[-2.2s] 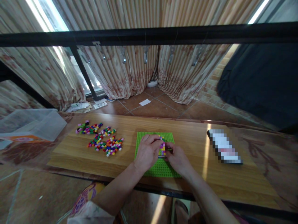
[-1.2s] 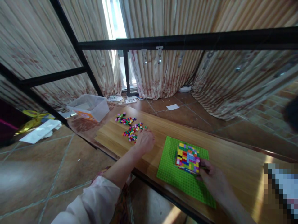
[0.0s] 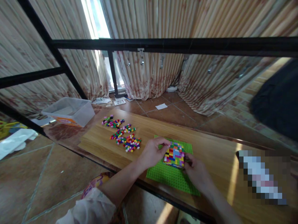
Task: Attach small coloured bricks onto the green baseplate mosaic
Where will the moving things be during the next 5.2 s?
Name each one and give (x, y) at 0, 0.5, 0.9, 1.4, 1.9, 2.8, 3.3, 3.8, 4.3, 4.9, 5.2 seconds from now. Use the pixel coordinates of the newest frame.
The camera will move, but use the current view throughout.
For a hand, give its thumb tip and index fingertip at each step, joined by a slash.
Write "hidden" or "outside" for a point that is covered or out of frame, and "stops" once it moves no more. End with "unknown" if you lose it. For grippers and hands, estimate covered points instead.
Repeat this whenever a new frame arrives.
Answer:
small white brick: (138, 147) (138, 147) (138, 147) (138, 147) (138, 147) (138, 147) (138, 147) (138, 147) (144, 144) (172, 143) (176, 142)
small pink brick: (169, 146) (181, 149) hidden hidden hidden hidden hidden hidden hidden hidden hidden
left hand: (168, 146)/(171, 147) (179, 150)/(181, 153) (179, 150)/(181, 152) (178, 149)/(179, 151) (179, 150)/(180, 151) (181, 152)/(180, 154) (151, 136)/(155, 138) (136, 148)/(139, 148) (143, 145)/(145, 146) (172, 146)/(175, 145) (173, 144)/(177, 145)

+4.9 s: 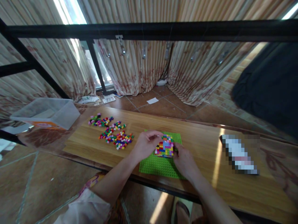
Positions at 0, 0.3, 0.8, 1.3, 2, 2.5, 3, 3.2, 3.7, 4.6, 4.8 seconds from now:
small white brick: (161, 136) (165, 135) (170, 139) hidden hidden hidden hidden hidden hidden hidden hidden
left hand: (161, 138)/(165, 137) (162, 137)/(166, 137) (167, 141)/(171, 142) (169, 144)/(173, 146) (169, 144)/(172, 147) (170, 145)/(174, 147) (167, 144)/(172, 143) (167, 147)/(173, 144) (168, 147)/(173, 145) (132, 134)/(137, 134) (128, 137)/(132, 137)

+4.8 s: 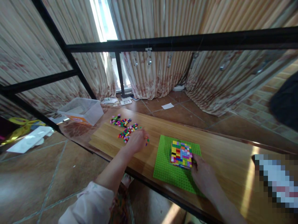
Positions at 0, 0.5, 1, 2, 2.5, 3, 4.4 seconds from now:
small green brick: (147, 144) (156, 143) (168, 143) hidden hidden hidden hidden
left hand: (144, 139)/(148, 140) (149, 141)/(151, 144) (168, 145)/(170, 144) (191, 155)/(192, 157) (190, 156)/(189, 157) (190, 159)/(189, 160) (146, 137)/(148, 137)

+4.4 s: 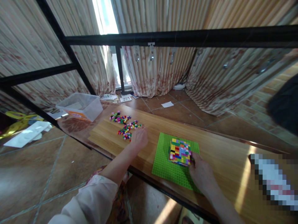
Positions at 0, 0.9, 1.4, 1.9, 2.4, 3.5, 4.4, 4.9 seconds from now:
small purple brick: hidden (146, 141) (146, 141) (146, 141) (146, 141) (146, 141) (146, 140) (158, 137)
left hand: (145, 135)/(147, 135) (184, 153)/(186, 153) (186, 150)/(186, 150) (185, 152)/(183, 154) (183, 152)/(187, 151) (145, 132)/(147, 134) (142, 141)/(147, 142) (156, 138)/(158, 141)

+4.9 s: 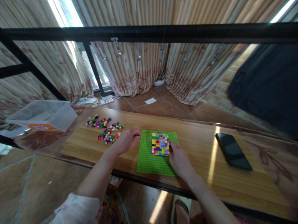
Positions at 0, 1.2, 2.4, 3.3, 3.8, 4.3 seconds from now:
left hand: (138, 137)/(140, 139) (166, 146)/(168, 142) (164, 144)/(168, 138) (144, 132)/(147, 127) (126, 139)/(129, 138) (127, 138)/(128, 141)

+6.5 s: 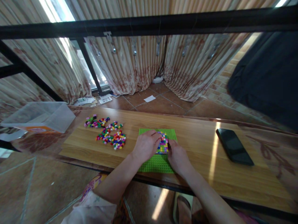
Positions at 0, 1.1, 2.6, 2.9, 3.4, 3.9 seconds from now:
small red brick: hidden hidden hidden (126, 129) (148, 133) (163, 140)
left hand: (161, 139)/(161, 140) (160, 140)/(160, 142) (121, 132)/(122, 134) (129, 129)/(132, 129) (149, 135)/(150, 131) (163, 143)/(163, 136)
right hand: (171, 149)/(165, 144) (171, 149)/(165, 144) (172, 149)/(167, 145) (172, 149)/(166, 146) (172, 146)/(167, 142) (163, 143)/(160, 141)

